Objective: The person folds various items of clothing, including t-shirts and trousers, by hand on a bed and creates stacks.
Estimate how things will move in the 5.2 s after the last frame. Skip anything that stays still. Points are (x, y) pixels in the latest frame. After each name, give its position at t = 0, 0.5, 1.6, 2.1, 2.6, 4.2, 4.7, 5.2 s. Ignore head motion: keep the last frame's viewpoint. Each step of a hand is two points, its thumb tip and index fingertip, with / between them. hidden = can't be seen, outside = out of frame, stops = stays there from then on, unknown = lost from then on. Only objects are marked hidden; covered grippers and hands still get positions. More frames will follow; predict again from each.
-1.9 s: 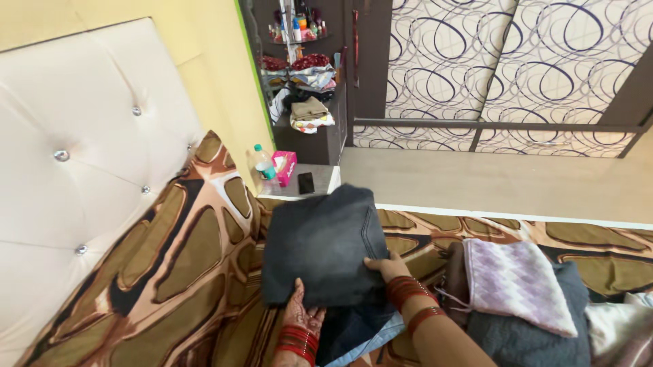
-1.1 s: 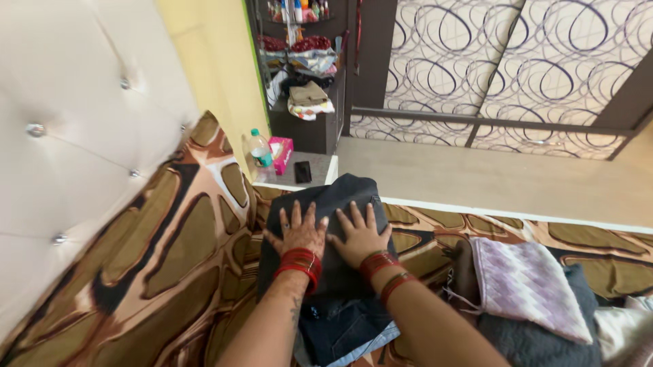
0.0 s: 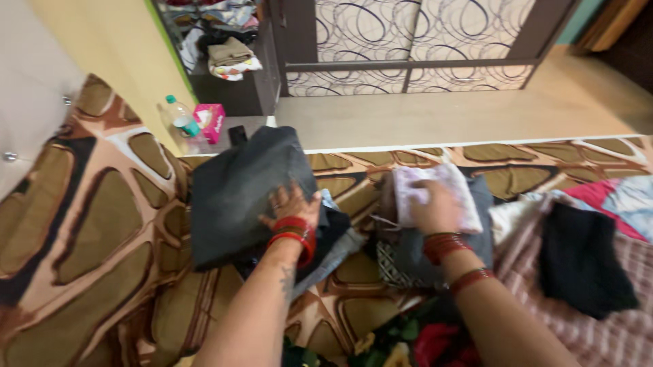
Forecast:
mauve striped towel with black cloth: (546, 296) (631, 295) (652, 299) (618, 112) (537, 170) stops
white folded garment: (515, 216) (515, 216) (515, 216) (515, 216) (519, 224) (539, 194) stops
white folded handkerchief: hidden hidden hidden hidden hidden (513, 227) (453, 171) (273, 173)
left hand: (318, 194)/(289, 181) (492, 202)/(473, 181) (509, 265)/(502, 259) (498, 246)/(496, 236) (504, 235)/(497, 224) (493, 240)/(489, 226) (412, 179)/(420, 165) (279, 188)/(264, 185)
right hand: (414, 200)/(415, 188) (516, 259)/(571, 240) outside (639, 136)/(627, 113) (532, 240)/(535, 214) (523, 217)/(527, 216) (484, 146)/(478, 144) (308, 184)/(319, 153)

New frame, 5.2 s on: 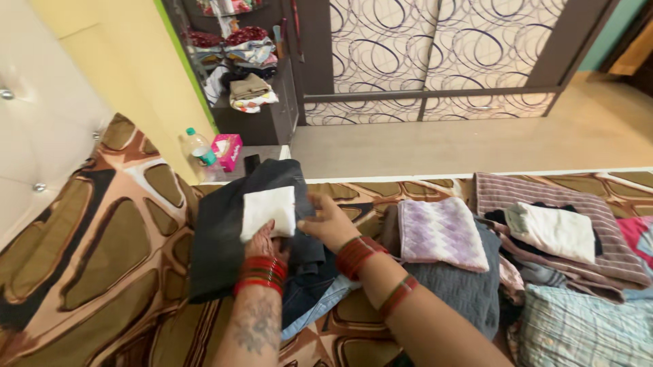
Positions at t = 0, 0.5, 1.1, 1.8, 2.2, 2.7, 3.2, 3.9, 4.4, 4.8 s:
light blue plaid shirt: (587, 326) (587, 326) outside (408, 229) (257, 133) (263, 206) (267, 209) (259, 203) stops
purple and white knitted cloth: (441, 232) (441, 232) (441, 232) (441, 232) (441, 232) (441, 232) (441, 232) (431, 227) (536, 228) (472, 240)
left hand: (276, 226)/(262, 223) (470, 241)/(467, 238) (515, 257)/(512, 257) (366, 206)/(377, 205) (241, 150)/(254, 142) (253, 204)/(234, 187) (269, 218)/(260, 200) (349, 216)/(336, 185) (494, 248)/(480, 218) (477, 213)/(468, 211)
right hand: (301, 225)/(314, 192) (518, 272)/(558, 267) (617, 288)/(624, 289) (435, 223)/(447, 179) (302, 149)/(333, 98) (280, 212)/(285, 184) (268, 221)/(268, 198) (424, 263)/(418, 226) (563, 221)/(547, 199) (533, 225)/(540, 220)

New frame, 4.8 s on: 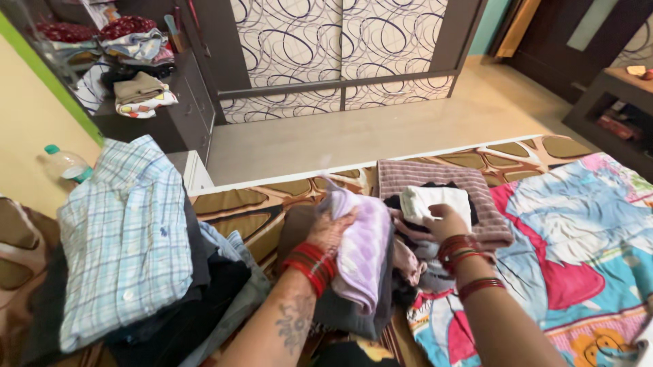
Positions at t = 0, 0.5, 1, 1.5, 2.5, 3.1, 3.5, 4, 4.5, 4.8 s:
white folded garment: (436, 205) (440, 214) (436, 214) (398, 205) (398, 205) (398, 205) (398, 205) (398, 205) (398, 205) hidden
purple and white knitted cloth: (359, 243) (354, 229) (351, 230) (247, 219) (251, 241) stops
blue-grey textured garment: (352, 311) (352, 311) (352, 311) (353, 248) (376, 234) (441, 168) (414, 153) stops
brown folded garment: (298, 232) (298, 232) (298, 232) (298, 232) (298, 232) (298, 232) (334, 244) (337, 233) (335, 234) (345, 185)
left hand: (360, 214)/(357, 212) (341, 214)/(331, 199) (333, 219)/(329, 211) (238, 215)/(250, 214) (351, 219)/(355, 212) (409, 183)/(400, 159) (296, 200)/(298, 198) (287, 229)/(282, 227) (319, 238)/(314, 237) (338, 211)/(326, 200)
right hand: (424, 214)/(431, 207) (403, 209)/(418, 187) (397, 225)/(409, 206) (306, 296)/(309, 259) (411, 201)/(381, 214) (478, 158)/(479, 146) (322, 250)/(323, 220) (348, 217)/(349, 205) (323, 263)/(323, 220) (358, 207)/(369, 178)

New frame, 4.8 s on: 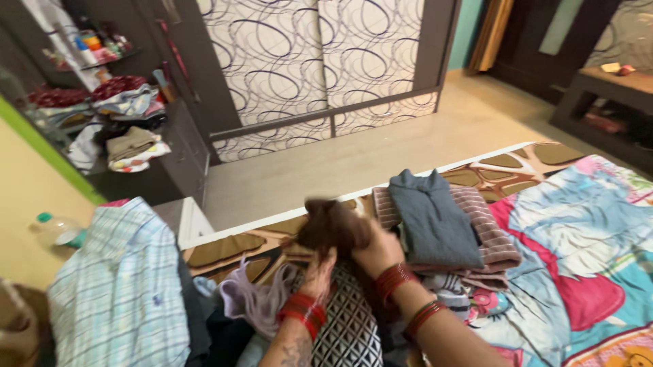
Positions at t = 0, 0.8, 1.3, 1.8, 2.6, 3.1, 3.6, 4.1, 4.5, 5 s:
brown folded garment: (339, 229) (431, 225) (404, 264) stops
black and white patterned garment: (345, 321) (345, 321) (322, 329) (297, 261) (303, 243) stops
black folded garment: hidden hidden hidden (323, 346) (309, 329) (294, 283) (360, 203) (411, 213) (407, 228) (407, 228)
small blue washcloth: hidden hidden hidden hidden hidden (326, 322) (326, 322) (326, 322) (320, 303) (382, 196)
left hand: (335, 251)/(323, 239) (350, 240)/(340, 226) (302, 271)/(298, 260) (275, 257)/(282, 260) (288, 287)/(288, 274) (302, 260)/(328, 270) (379, 197)/(390, 197) (327, 247)/(326, 239) (300, 302)/(296, 285) (277, 296)/(277, 294)
right hand: (355, 247)/(364, 215) (427, 241)/(431, 263) (328, 311)/(354, 289) (326, 236)/(322, 226) (342, 319)/(326, 303) (345, 269)/(327, 253) (397, 238)/(377, 191) (391, 253)/(387, 223) (330, 342)/(313, 302) (388, 215)/(392, 208)

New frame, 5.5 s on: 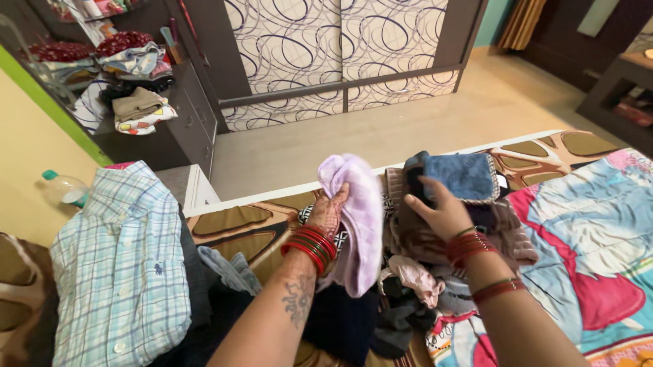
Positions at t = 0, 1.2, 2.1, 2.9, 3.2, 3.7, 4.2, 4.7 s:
purple and white knitted cloth: (352, 219) (432, 190) stops
navy folded garment: (340, 321) (327, 313) (457, 139) (472, 174) stops
pale pink bra: (413, 277) (413, 277) (413, 277) (395, 266) (346, 241) (331, 175) (343, 230) (343, 230)
black socks: (362, 271) (362, 271) (362, 271) (362, 271) (362, 271) (362, 271) (343, 281) (310, 257)
left hand: (347, 184)/(346, 177) (302, 226)/(305, 228) (406, 177)/(391, 163) (352, 249)/(348, 236) (351, 246)/(337, 229) (298, 202)/(298, 201) (322, 248)/(323, 245) (319, 247)/(310, 236)
right hand: (410, 209)/(431, 187) (338, 311)/(334, 267) (455, 154)/(499, 117) (409, 267)/(403, 251) (355, 236)/(354, 218) (348, 186)/(344, 171) (349, 300)/(351, 265) (346, 272)/(351, 258)

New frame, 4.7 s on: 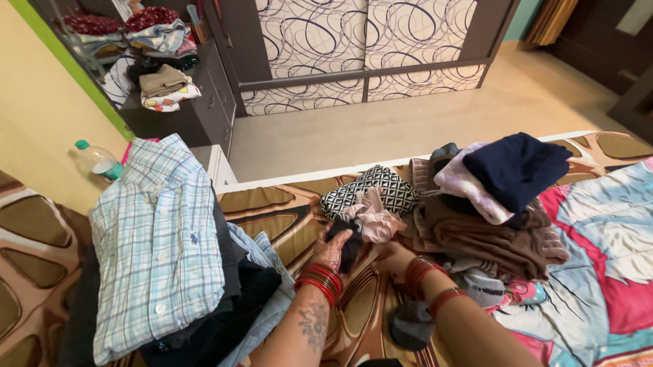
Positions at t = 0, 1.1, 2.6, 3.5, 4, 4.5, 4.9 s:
pale pink bra: (373, 218) (360, 217) (380, 212) stops
black socks: (345, 242) (318, 232) (362, 239) (432, 175) (498, 143) (477, 155) (478, 157)
dark grey socks: (411, 324) (411, 324) (380, 296) (445, 236) (544, 170) (507, 158) (505, 162)
light grey socks: (480, 285) hidden (436, 286) (527, 158) (538, 150) (553, 139) (553, 139)
left hand: (349, 234)/(339, 224) (318, 226)/(311, 219) (349, 237)/(358, 235) (413, 173)/(416, 182) (471, 136)/(476, 142) (500, 191)/(488, 163) (486, 205)/(478, 175)
right hand: (372, 262)/(377, 249) (360, 230)/(361, 208) (448, 289)/(447, 269) (511, 192)/(520, 165) (535, 164)/(556, 116) (502, 191)/(496, 177) (493, 189)/(496, 164)

